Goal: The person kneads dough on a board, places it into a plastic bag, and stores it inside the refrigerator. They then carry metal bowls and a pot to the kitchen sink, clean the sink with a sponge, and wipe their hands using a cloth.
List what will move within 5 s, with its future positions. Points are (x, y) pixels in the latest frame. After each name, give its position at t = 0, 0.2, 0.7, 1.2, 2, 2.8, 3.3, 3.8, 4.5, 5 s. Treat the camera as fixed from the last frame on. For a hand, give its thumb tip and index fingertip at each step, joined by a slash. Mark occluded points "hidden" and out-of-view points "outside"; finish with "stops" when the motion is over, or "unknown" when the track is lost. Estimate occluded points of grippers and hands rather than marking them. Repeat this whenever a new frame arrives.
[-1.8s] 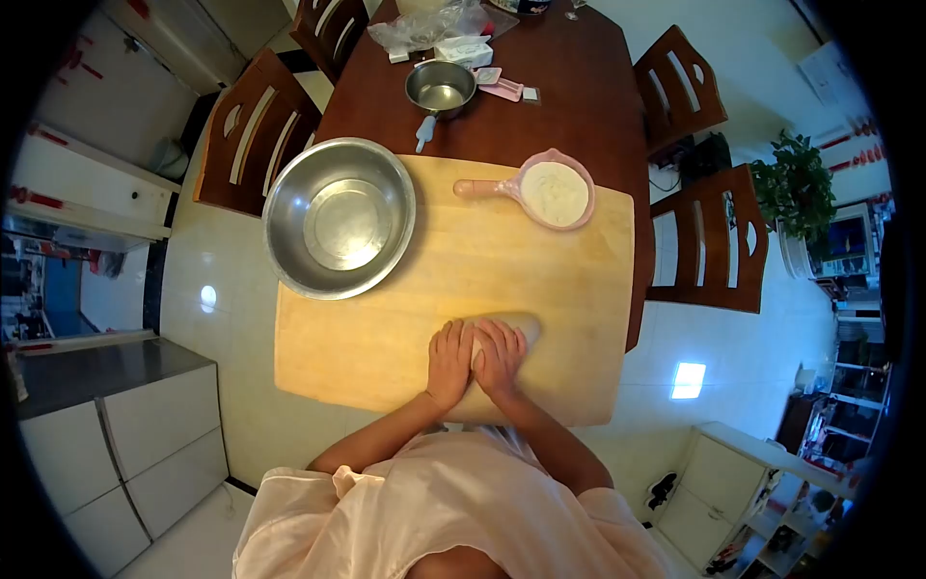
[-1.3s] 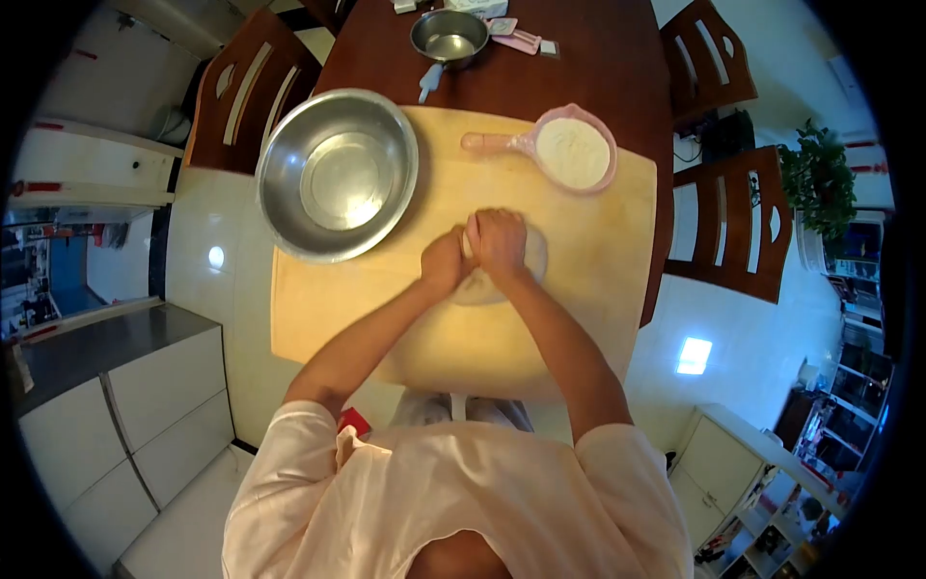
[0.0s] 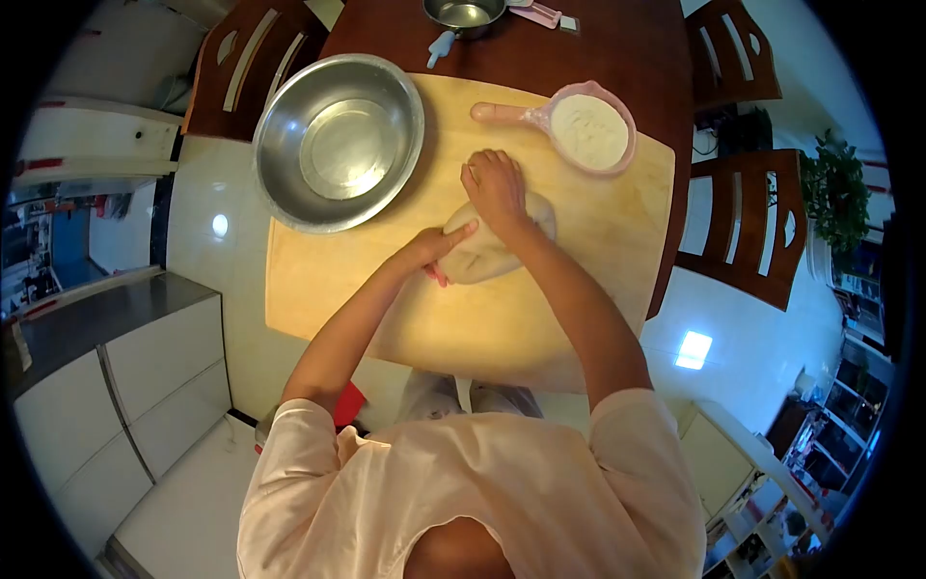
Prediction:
ball of dough: (496, 240) (507, 250) (502, 326) (504, 281) (511, 306) (516, 245) (508, 301) (515, 252) (507, 330) (505, 290)
left hand: (477, 224)/(459, 256) (485, 262)/(502, 294) (508, 355)/(496, 311) (488, 251)/(486, 223) (532, 333)/(537, 302) (530, 218)/(527, 195) (481, 322)/(486, 288) (493, 235)/(489, 203) (467, 381)/(443, 334) (469, 316)/(457, 282)
right hand: (469, 169)/(473, 167) (454, 209)/(465, 198) (505, 330)/(511, 314) (486, 246)/(494, 224) (549, 320)/(548, 301) (541, 191)/(539, 206) (497, 317)/(498, 295) (506, 201)/(507, 202) (568, 355)/(579, 343) (536, 339)/(558, 322)

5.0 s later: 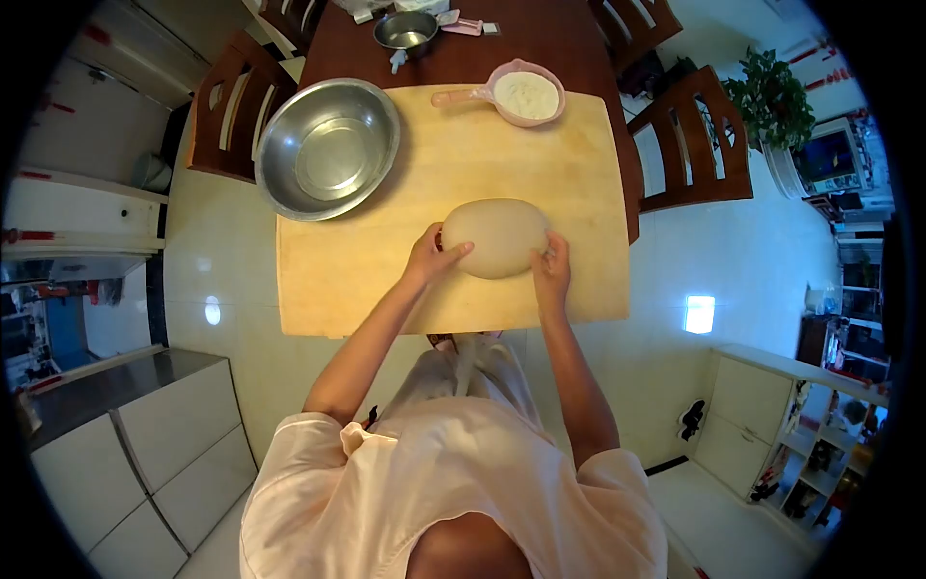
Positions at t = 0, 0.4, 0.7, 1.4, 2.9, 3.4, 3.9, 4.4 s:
clear plastic bag: (405, 4) (405, 4) (405, 4) (405, 4) outside (184, 208) (188, 412) (232, 535)
left hand: (469, 245)/(452, 228) (484, 220)/(467, 185) (475, 221)/(467, 193) (443, 216)/(421, 189) (231, 159)/(222, 156) (176, 220)/(190, 180) unknown
right hand: (532, 253)/(546, 234) (509, 224)/(517, 195) (498, 227)/(500, 201) (508, 216)/(504, 197) outside (340, 299)/(320, 290) (340, 429)/(283, 398) (259, 488)/(247, 465)

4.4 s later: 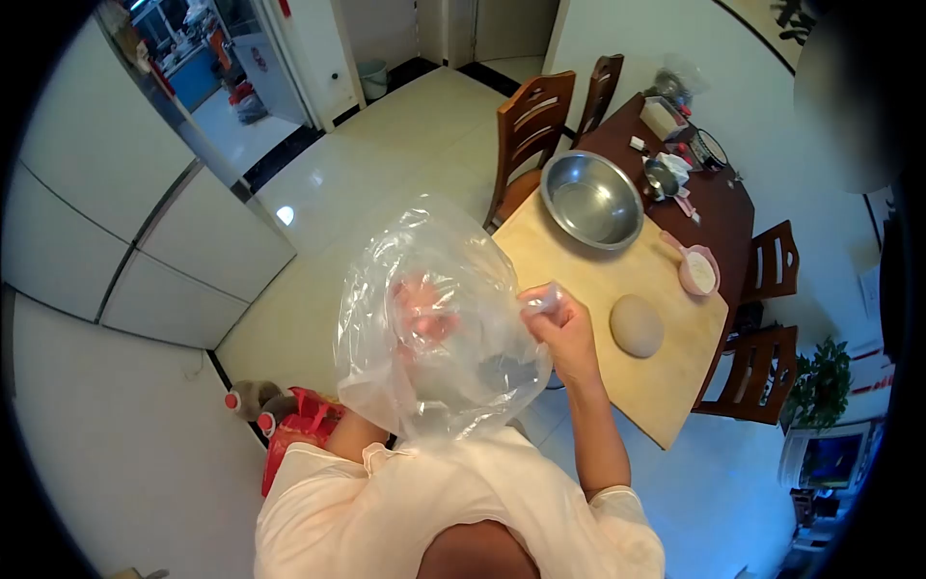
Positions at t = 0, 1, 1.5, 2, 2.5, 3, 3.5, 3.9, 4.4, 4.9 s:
clear plastic bag: (438, 321) (281, 320) (265, 321) (275, 304) (290, 297) (256, 332) (331, 312) (302, 318) (359, 336) (338, 362)
left hand: (385, 308)/(413, 289) (258, 321)/(277, 299) (245, 322)/(264, 299) (262, 311)/(281, 290) (265, 335)/(278, 317) (265, 362)/(282, 346) (302, 333)/(320, 315) (261, 348)/(281, 323) (280, 321)/(272, 303) (345, 354)/(345, 341)
right hand: (527, 311)/(532, 289) (341, 330)/(344, 311) (314, 322)/(320, 309) (337, 306)/(344, 313) (368, 308)/(369, 321) (235, 494)/(235, 469) (381, 301)/(383, 317) (393, 322)/(400, 305) (385, 347)/(389, 340) (382, 351)/(375, 359)

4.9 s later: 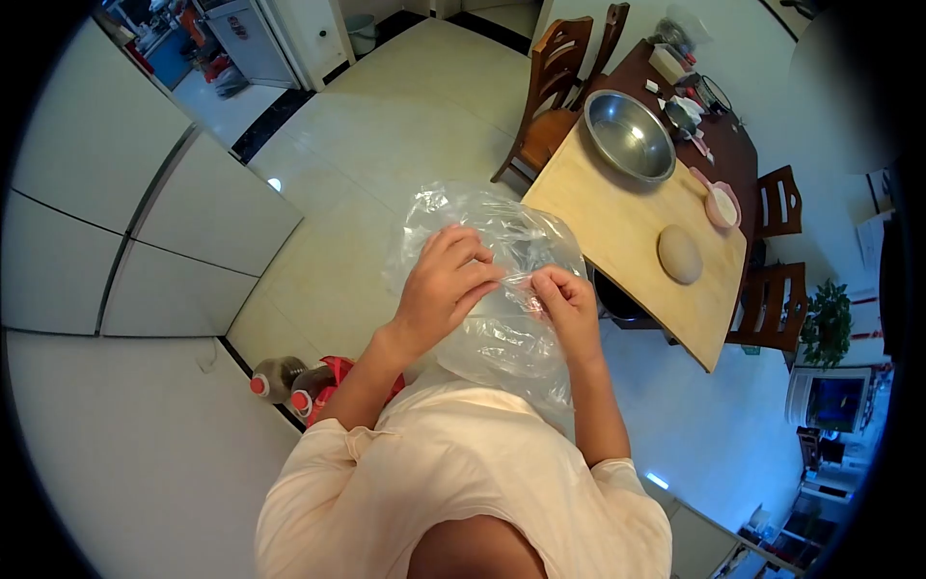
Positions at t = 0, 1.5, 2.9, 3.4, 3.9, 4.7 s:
clear plastic bag: (495, 297) (542, 307) (592, 272) (636, 284) (676, 293) (669, 241)
left hand: (491, 287)/(497, 271) (517, 306)/(520, 293) (548, 254)/(556, 252) (616, 324)/(615, 322) (685, 310)/(707, 275) (654, 200)/(656, 205)
right hand: (536, 278)/(522, 290) (619, 253)/(613, 272) (645, 319)/(631, 307) (637, 278)/(632, 255) (648, 313)/(642, 289) (690, 253)/(687, 236)

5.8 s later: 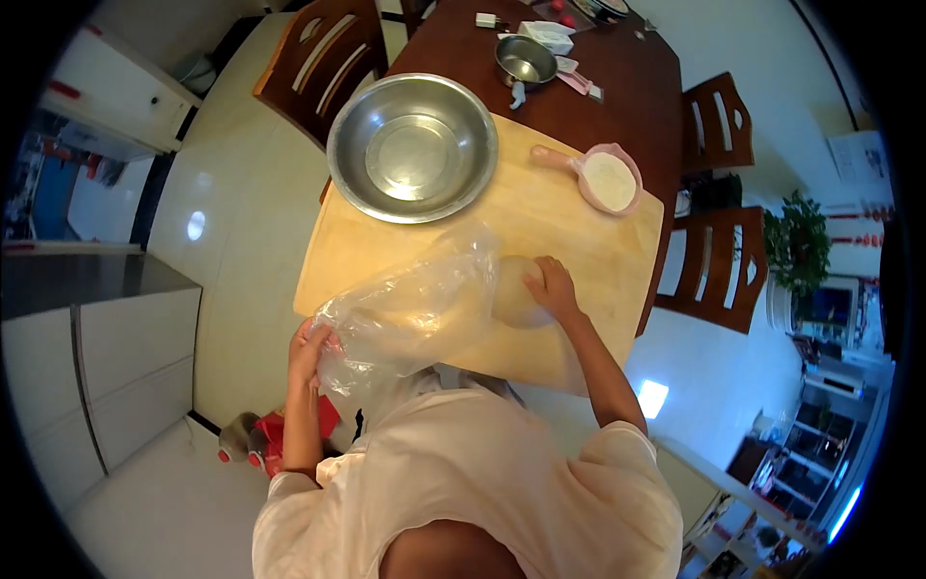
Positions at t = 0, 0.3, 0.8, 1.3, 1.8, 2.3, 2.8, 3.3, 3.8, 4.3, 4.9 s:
ball of dough: (521, 291) (514, 327) (578, 340) (551, 349) (530, 319) (522, 299) (542, 340) (584, 391) (540, 368) (505, 316) (500, 281)
clear plastic bag: (409, 311) (409, 319) (465, 316) (531, 323) (544, 306) (533, 308) (536, 322) (583, 373) (539, 349) (523, 305) (534, 264)
left hand: (330, 326)/(330, 324) (340, 356)/(340, 354) (424, 347)/(418, 340) (488, 359)/(490, 347) (486, 375)/(492, 384) (540, 396)/(540, 395) (521, 396)/(520, 406) (496, 424)/(494, 421) (551, 303)/(551, 303) (634, 357)/(627, 358) (448, 329)/(461, 327)
right hand: (526, 281)/(536, 261) (522, 342)/(538, 302) (605, 329)/(594, 311) (572, 311)/(549, 310) (552, 308)/(549, 293) (540, 300)/(526, 288) (584, 276)/(598, 259) (654, 300)/(649, 304) (610, 308)/(638, 265) (503, 305)/(529, 259) (528, 246)/(519, 240)

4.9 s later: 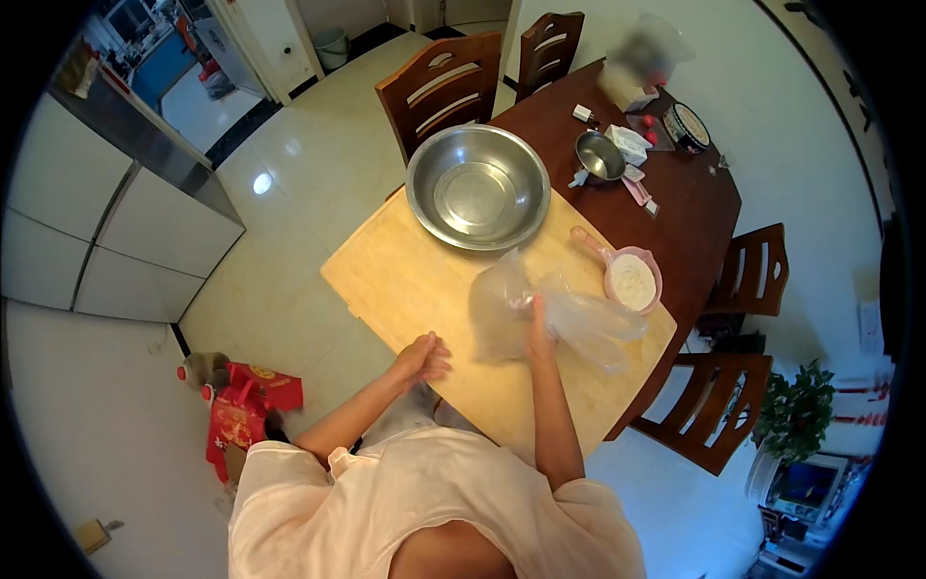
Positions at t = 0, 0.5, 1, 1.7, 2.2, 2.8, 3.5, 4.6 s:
ball of dough: (501, 317) (517, 356) (516, 371) (354, 354) (150, 290) (114, 266) (74, 252) (70, 282)
clear plastic bag: (535, 316) (574, 375) (560, 393) (415, 349) (162, 316) (117, 273) (76, 251) (71, 285)
white upper right refrigerator door: (68, 171) (68, 171) (68, 171) (68, 171) (68, 171) (68, 171) (68, 171) (76, 121)
left hand: (440, 339)/(451, 346) (474, 302)/(516, 314) (516, 362)/(543, 371) (348, 360)/(383, 330) (169, 294)/(185, 281) (122, 278)/(127, 272) (79, 262)/(81, 260) (67, 297)/(70, 289)
right hand: (536, 297)/(531, 292) (592, 346)/(578, 346) (524, 427)/(525, 431) (355, 334)/(353, 327) (138, 303)/(121, 281) (114, 267)/(99, 267) (76, 253)/(68, 258) (98, 211)/(99, 216)

